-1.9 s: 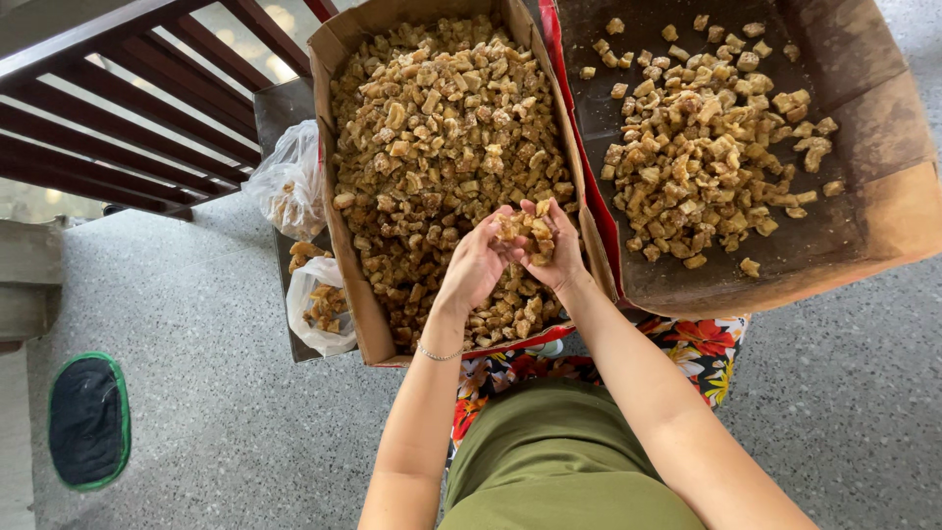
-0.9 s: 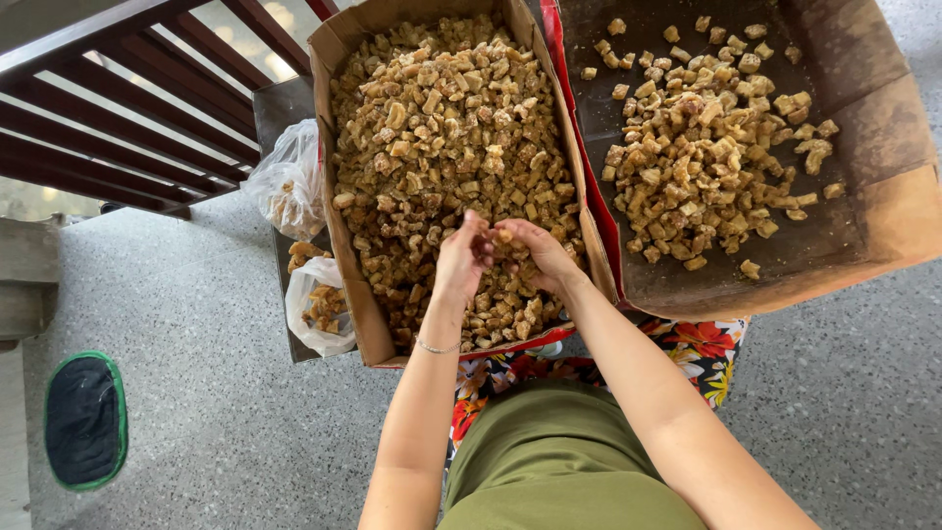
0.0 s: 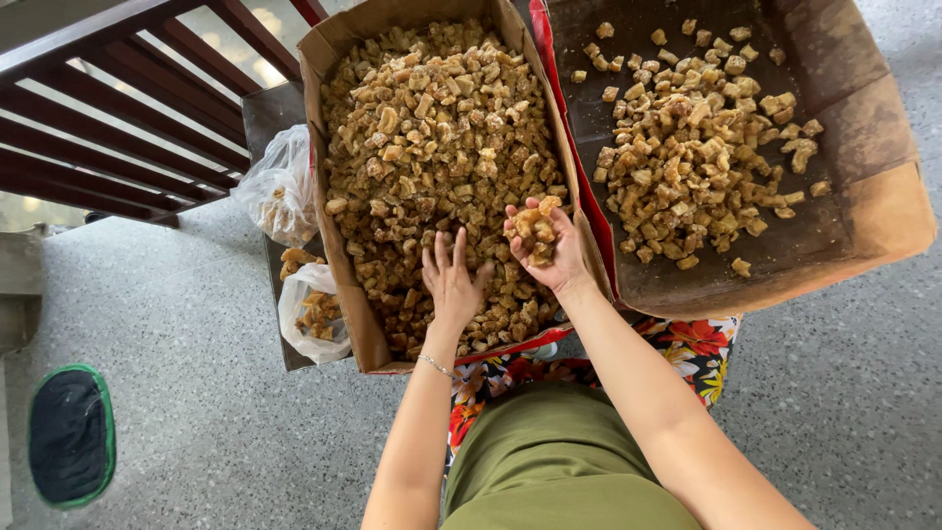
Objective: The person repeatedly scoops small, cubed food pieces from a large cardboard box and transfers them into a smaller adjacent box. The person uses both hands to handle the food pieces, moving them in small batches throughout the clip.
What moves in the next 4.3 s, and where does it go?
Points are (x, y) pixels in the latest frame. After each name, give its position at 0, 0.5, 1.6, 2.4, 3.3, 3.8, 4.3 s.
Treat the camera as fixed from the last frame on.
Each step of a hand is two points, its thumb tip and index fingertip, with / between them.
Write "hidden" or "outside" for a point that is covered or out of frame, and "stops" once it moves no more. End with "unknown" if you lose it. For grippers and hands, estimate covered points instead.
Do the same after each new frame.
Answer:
handful of golden cubed food pieces: (537, 231) (695, 115) hidden hidden hidden hidden hidden
handful of golden cubed food pieces: hidden hidden hidden (486, 252) (498, 238) (515, 237) (519, 227)
left hand: (489, 268)/(461, 233) (498, 284)/(471, 247) (476, 274)/(455, 248) (469, 228)/(477, 227) (468, 231)/(484, 220) (513, 240)/(502, 196) (524, 264)/(521, 248)
right hand: (546, 203)/(530, 203) (727, 94)/(702, 91) (524, 217)/(520, 213) (505, 218)/(482, 226) (526, 208)/(504, 213) (526, 211)/(504, 219) (534, 211)/(510, 211)

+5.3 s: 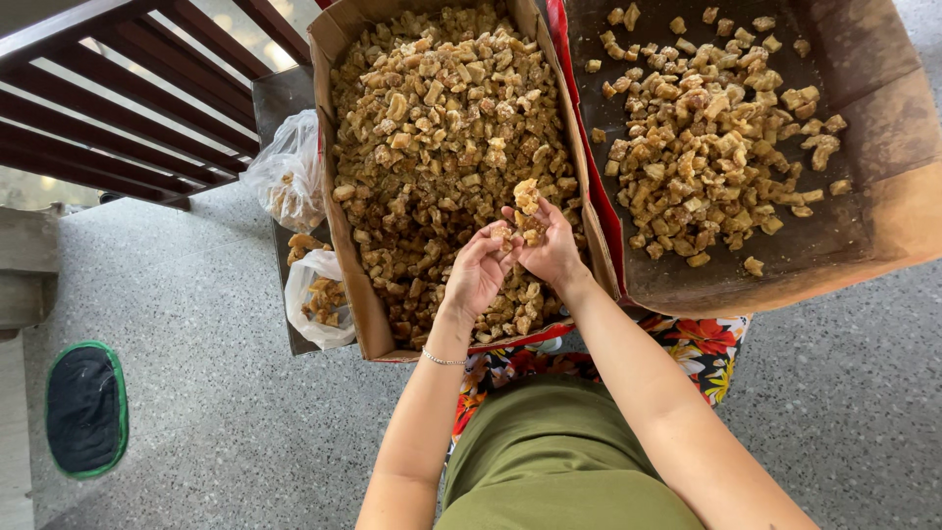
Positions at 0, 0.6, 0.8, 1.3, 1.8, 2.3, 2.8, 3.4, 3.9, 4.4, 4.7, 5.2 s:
handful of golden cubed food pieces: (525, 216) (528, 215) (530, 214) (527, 216) (525, 219) (527, 216) (526, 211) (530, 212) (530, 210) (530, 208) (547, 189) (513, 202)
left hand: (495, 238)/(501, 225) (519, 230)/(510, 224) (520, 230)/(512, 221) (507, 223)/(516, 220) (503, 221)/(504, 221) (521, 239)/(519, 236) (549, 260)/(549, 256) (524, 256)/(525, 249) (534, 271)/(538, 261) (532, 268)/(536, 261) (548, 300)/(540, 284) (511, 229)/(518, 205)
right hand: (544, 200)/(520, 197) (545, 199)/(523, 198) (546, 200)/(520, 196) (543, 199)/(520, 203) (545, 202)/(523, 199) (542, 201)/(527, 204) (539, 199)/(528, 206) (537, 200)/(528, 204) (541, 198)/(532, 213) (542, 196)/(530, 211) (548, 181)/(535, 181) (530, 189)/(515, 195)

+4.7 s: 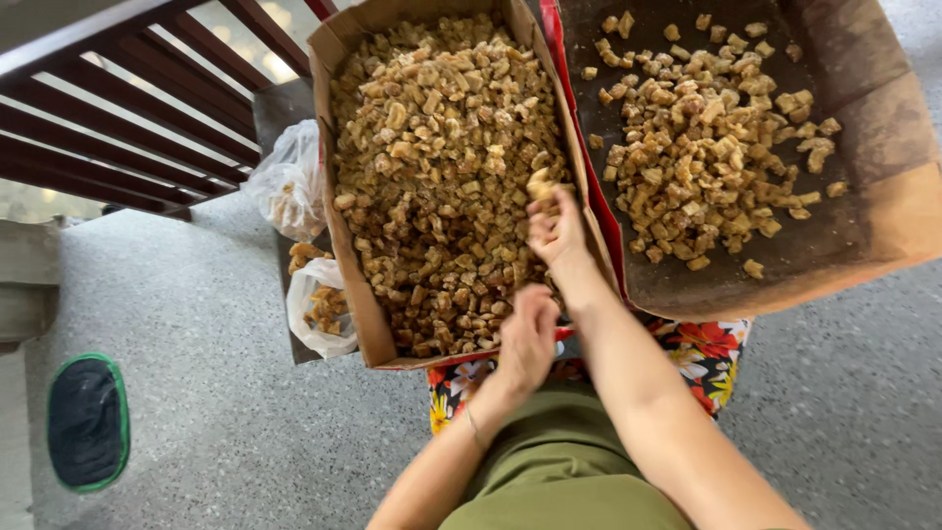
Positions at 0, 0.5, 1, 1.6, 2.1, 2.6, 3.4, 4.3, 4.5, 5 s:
handful of golden cubed food pieces: (543, 193) (510, 206) (502, 236) (532, 234) (712, 127) hidden hidden hidden hidden hidden
handful of golden cubed food pieces: hidden hidden hidden (456, 249) (480, 246) (478, 251) (480, 257) stops
left hand: (546, 303)/(538, 287) (508, 233)/(515, 209) (486, 215)/(475, 197) (435, 250)/(447, 237) (461, 258)/(465, 237) (468, 258)/(471, 241) (461, 253)/(475, 246) (473, 254)/(480, 251) (476, 254)/(480, 256) (483, 261)/(490, 257)
right hand: (544, 185)/(531, 185) (527, 193)/(512, 200) (513, 215)/(496, 220) (556, 195)/(521, 201) (765, 72)/(752, 86) (484, 263)/(483, 240) (488, 263)/(481, 246) (495, 250)/(485, 240) (492, 254)/(485, 243) (487, 259)/(481, 245)

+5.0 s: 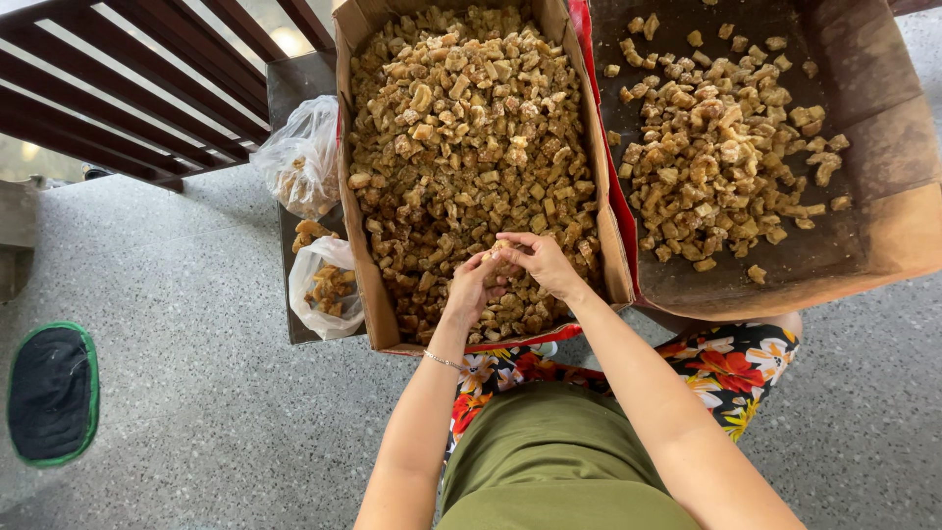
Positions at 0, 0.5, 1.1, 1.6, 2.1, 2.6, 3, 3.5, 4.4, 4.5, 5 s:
handful of golden cubed food pieces: (500, 250) (516, 238) (560, 226) (533, 230) (529, 232) (527, 236) (540, 228) (543, 226) (526, 233) (523, 234) (525, 243)
left hand: (495, 254)/(501, 251) (508, 252)/(503, 230) (522, 219)/(497, 168) (495, 245)/(500, 213) (503, 232)/(494, 203) (498, 217)/(501, 202) (483, 245)/(457, 219) (460, 277)/(455, 254) (492, 214)/(488, 183) (489, 214)/(485, 184) (505, 230)/(504, 209)
right hand: (502, 252)/(495, 238) (535, 221)/(523, 223) (587, 196)/(561, 198) (562, 206)/(533, 194) (557, 201)/(519, 195) (553, 205)/(515, 204) (569, 194)/(536, 190) (570, 197)/(540, 191) (543, 203)/(517, 197) (532, 209)/(510, 200) (518, 220)/(512, 222)

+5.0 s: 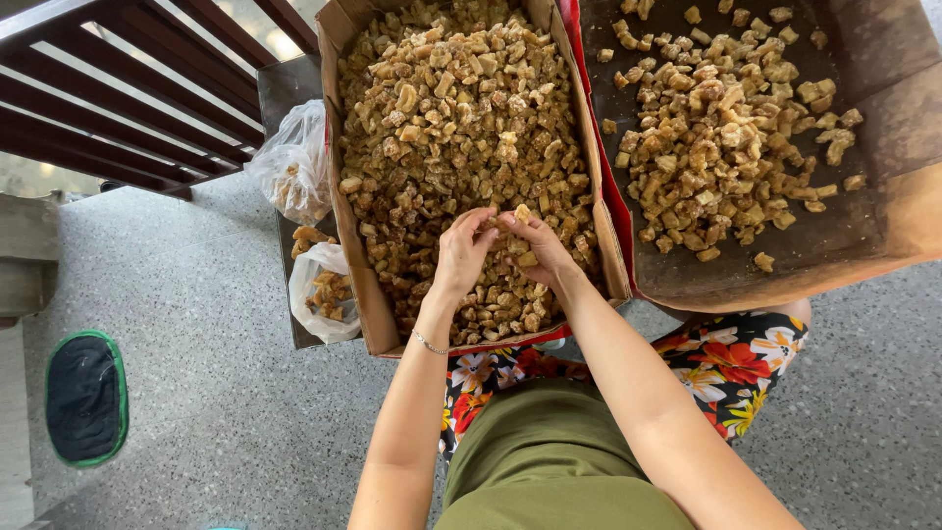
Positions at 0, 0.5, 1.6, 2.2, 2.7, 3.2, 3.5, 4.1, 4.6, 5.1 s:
handful of golden cubed food pieces: (517, 240) (516, 233) (535, 224) (526, 232) (528, 231) (538, 223) (645, 158) hidden hidden hidden
left hand: (493, 228)/(493, 208) (469, 206)/(474, 203) (477, 277)/(474, 257) (509, 215)/(515, 197) (497, 193)/(501, 167) (507, 318)/(464, 261) (510, 323)/(473, 265) (495, 308)/(477, 262) (490, 253)/(481, 222) (491, 245)/(495, 188)
right hand: (509, 217)/(504, 220) (535, 199)/(508, 205) (575, 189)/(536, 184) (554, 189)/(512, 189) (555, 190)/(513, 191) (555, 188)/(532, 188) (683, 116)/(650, 126) (563, 159)/(554, 167) (535, 203)/(517, 206) (543, 197)/(503, 202)

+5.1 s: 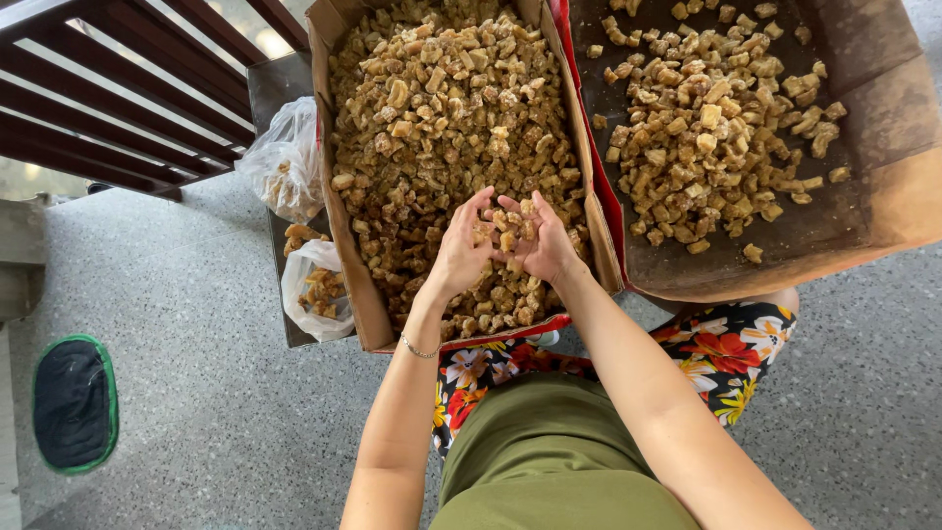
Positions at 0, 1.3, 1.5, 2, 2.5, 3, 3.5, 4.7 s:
handful of golden cubed food pieces: (506, 228) (518, 227) (523, 228) (529, 218) (513, 239) (512, 233) (531, 220) (719, 109)
left hand: (488, 242)/(491, 185) (476, 198)/(503, 184) (489, 200)/(506, 182) (525, 246)/(518, 238) (497, 224)/(492, 215) (481, 216)/(490, 212) (522, 226)/(526, 215) (516, 259)/(480, 211)
right hand: (539, 193)/(499, 199) (541, 192)/(497, 195) (545, 192)/(503, 195) (548, 194)/(513, 191) (511, 209)/(504, 214) (524, 208)/(513, 212) (545, 199)/(526, 193) (742, 60)/(775, 48)

